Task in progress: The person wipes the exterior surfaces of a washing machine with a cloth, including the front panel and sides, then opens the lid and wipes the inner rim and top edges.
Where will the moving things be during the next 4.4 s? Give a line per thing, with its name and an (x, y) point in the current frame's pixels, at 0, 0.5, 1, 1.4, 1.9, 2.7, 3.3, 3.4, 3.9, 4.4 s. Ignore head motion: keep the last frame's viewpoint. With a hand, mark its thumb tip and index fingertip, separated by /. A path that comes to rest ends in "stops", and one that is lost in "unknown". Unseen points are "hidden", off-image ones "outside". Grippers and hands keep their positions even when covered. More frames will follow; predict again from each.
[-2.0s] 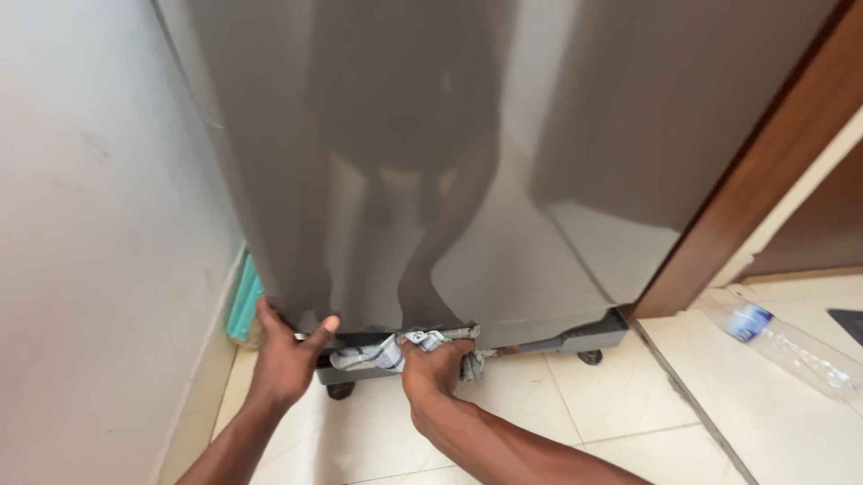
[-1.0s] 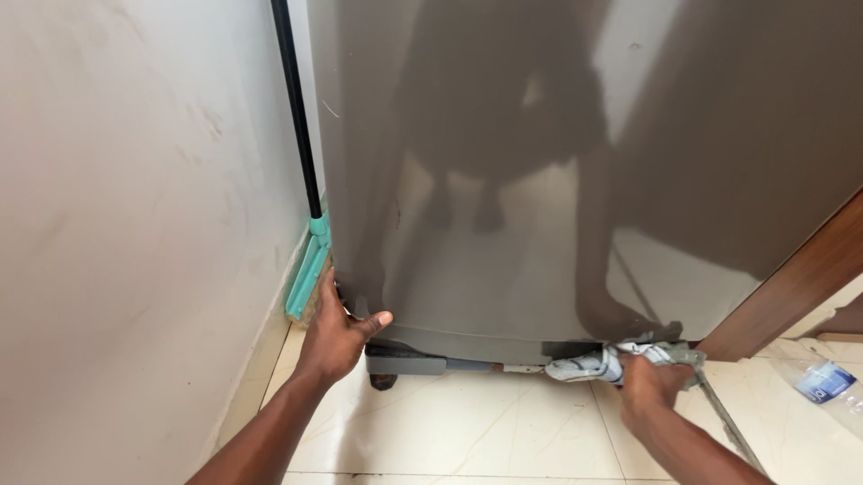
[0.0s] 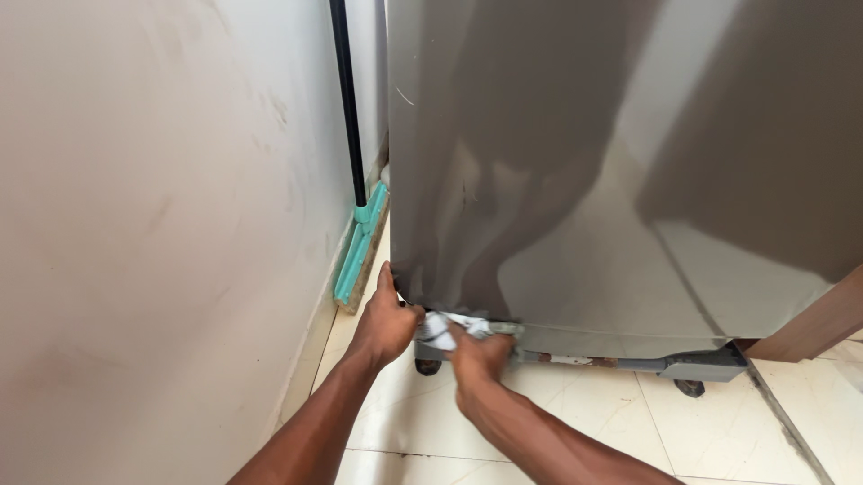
grey-green and white checked cloth: (467, 330) (512, 340) (411, 321) (424, 206) (387, 280) (605, 283) (855, 265) (860, 241) (583, 117) (561, 122)
left hand: (417, 312)/(386, 259) (381, 303)/(387, 267) (378, 307)/(384, 275) (359, 278)/(365, 263) (372, 286)/(369, 271) (464, 291)/(380, 223) (447, 237)/(382, 204) (438, 207)/(383, 180) (418, 169)/(381, 149) (486, 153)/(406, 85)
right hand: (449, 325)/(483, 320) (511, 333)/(556, 337) (393, 331)/(416, 315) (421, 263)/(406, 236) (431, 327)/(396, 309) (602, 333)/(595, 292) (834, 266)/outside (829, 239)/outside (518, 193)/(563, 126) (535, 198)/(555, 140)

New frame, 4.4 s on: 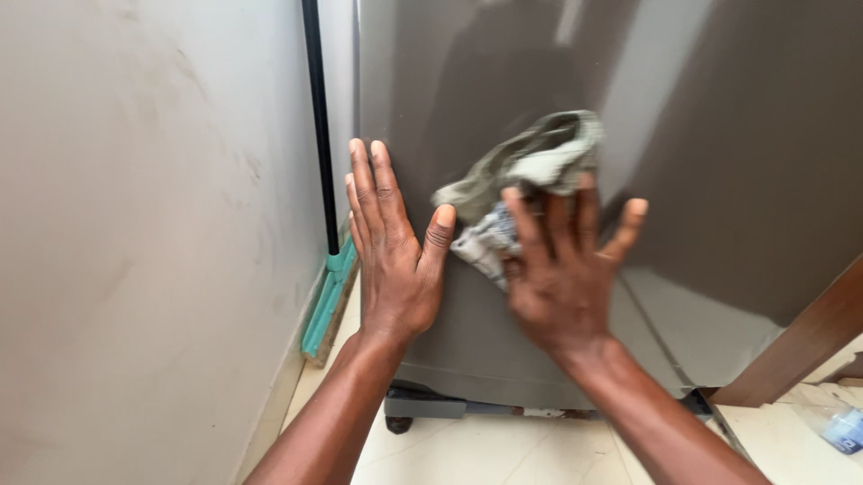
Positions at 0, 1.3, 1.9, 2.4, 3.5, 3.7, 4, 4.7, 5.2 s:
grey-green and white checked cloth: (519, 178) (697, 100) outside (664, 101) outside (468, 35) outside outside outside
left hand: (450, 208)/(374, 145) (431, 169)/(392, 85) (444, 159)/(400, 69) (444, 163)/(391, 88) (475, 113)/(416, 19) (415, 73)/(374, 1) (366, 40)/outside (451, 88)/outside outside
right hand: (499, 246)/(514, 194) (630, 163)/(691, 110) outside (601, 170)/(641, 113) (611, 69)/outside (471, 131)/(442, 94) (440, 97)/(406, 55) outside outside

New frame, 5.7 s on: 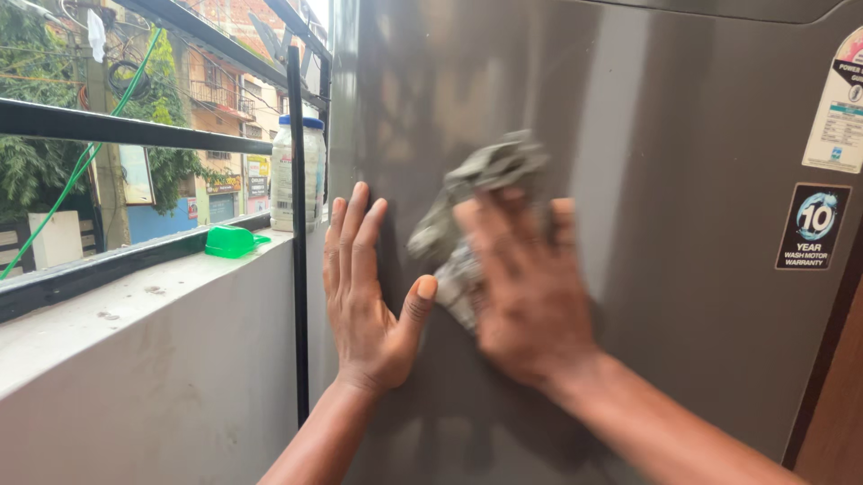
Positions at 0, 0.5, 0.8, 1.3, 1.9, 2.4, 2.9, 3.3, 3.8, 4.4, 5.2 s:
grey-green and white checked cloth: (472, 202) (788, 251) (614, 181) (632, 116) (813, 127) (617, 24) outside outside (847, 7) outside outside
left hand: (431, 275)/(376, 204) (423, 257)/(388, 200) (420, 231)/(387, 178) (412, 223)/(384, 175) (421, 144)/(354, 86) (414, 152)/(361, 91) (384, 82)/(356, 23) (403, 46)/outside (419, 5)/outside outside outside
right hand: (470, 278)/(472, 209) (779, 247)/(852, 209) (609, 229)/(639, 159) (589, 187)/(614, 102) (845, 82)/(852, 82) (557, 98)/(582, 11) (396, 77)/(386, 21) (566, 11)/outside outside outside outside

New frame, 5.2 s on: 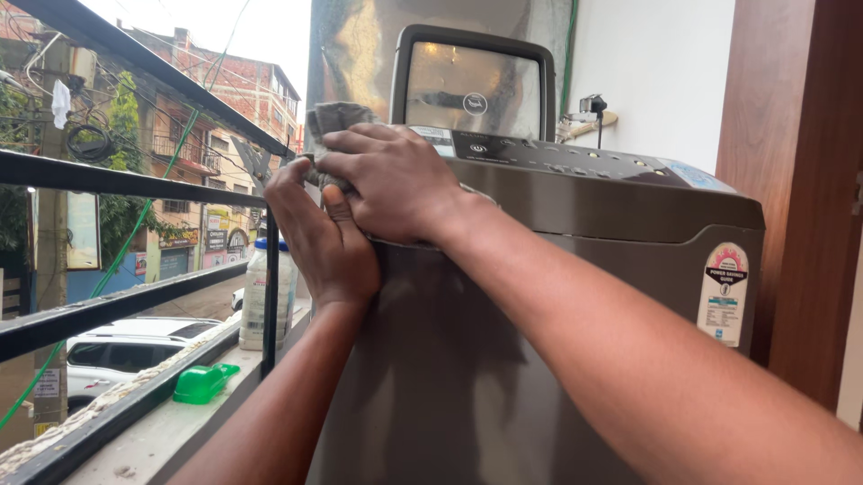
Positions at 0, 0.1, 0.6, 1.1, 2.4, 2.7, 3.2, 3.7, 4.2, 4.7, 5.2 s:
grey-green and white checked cloth: (348, 141) (342, 140) (537, 162) (676, 186) (516, 164) (437, 168) (429, 161) (442, 189) (485, 171) (604, 223) (500, 228)
left hand: (334, 180)/(309, 157) (343, 178)/(304, 151) (417, 193)/(378, 133) (425, 153)/(388, 129) (415, 148)/(390, 130) (400, 148)/(389, 134) (391, 114)/(377, 116) (426, 137)/(410, 165) (440, 143)/(412, 151) (418, 172)/(397, 190) (420, 203)/(399, 212)
right hand: (337, 189)/(322, 158) (346, 204)/(326, 173) (530, 186)/(533, 142) (672, 165)/(675, 166) (511, 157)/(523, 131) (425, 146)/(437, 127) (406, 142)/(409, 122) (417, 199)/(420, 185) (467, 189)/(466, 155) (589, 225)/(588, 211) (474, 251)/(477, 217)

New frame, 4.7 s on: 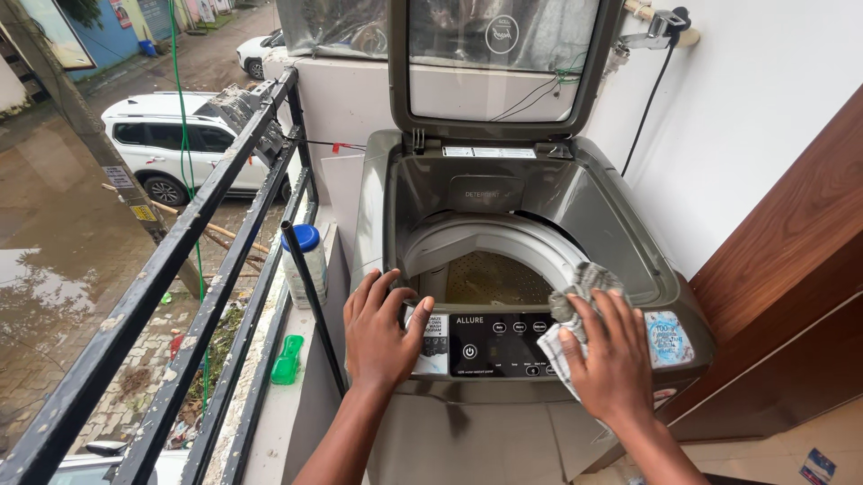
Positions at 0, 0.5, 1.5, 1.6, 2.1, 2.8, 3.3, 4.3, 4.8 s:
grey-green and white checked cloth: (580, 323) (488, 354) (517, 368) (557, 368) (501, 356) (642, 354) (540, 363) (621, 360) (694, 370)
left hand: (428, 302)/(413, 297) (429, 340)/(415, 332) (426, 353)/(414, 348) (423, 356)/(411, 352) (454, 347)/(454, 342) (470, 344)/(465, 347) (484, 340)/(477, 348) (529, 345)/(520, 346) (526, 341)/(517, 342)
right hand: (565, 331)/(576, 296) (464, 387)/(473, 340) (494, 406)/(491, 359) (543, 394)/(544, 353) (499, 383)/(498, 349) (637, 361)/(651, 343) (528, 379)/(536, 352) (606, 376)/(621, 360) (694, 370)/(701, 360)

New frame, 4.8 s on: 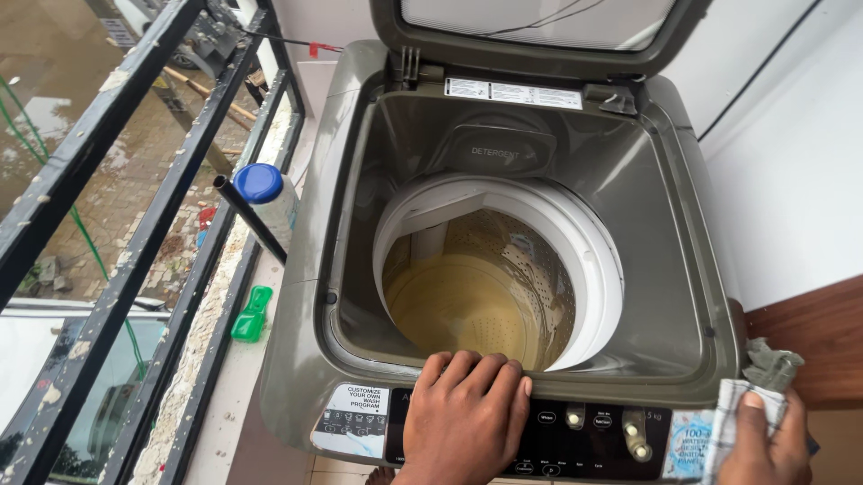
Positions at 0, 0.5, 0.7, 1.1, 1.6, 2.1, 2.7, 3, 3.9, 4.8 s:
grey-green and white checked cloth: (750, 397) (707, 317) (689, 270) (676, 186) (701, 208) (768, 314) (737, 252) (677, 184) (635, 126) (686, 210)
left hand: (524, 382)/(511, 374) (503, 387)/(490, 380) (503, 387)/(482, 384) (504, 386)/(483, 381) (539, 363)/(525, 363) (731, 372)/(696, 360) (743, 336)/(690, 272) (742, 290)/(672, 245) (710, 277)/(646, 234) (744, 306)/(675, 256)
right hand: (751, 401)/(762, 383) (706, 294)/(729, 271) (685, 236)/(711, 206) (663, 171)/(684, 130) (679, 223)/(676, 189) (753, 338)/(745, 306) (721, 251)/(728, 209) (670, 182)/(705, 140) (621, 141)/(643, 95) (686, 240)/(664, 207)

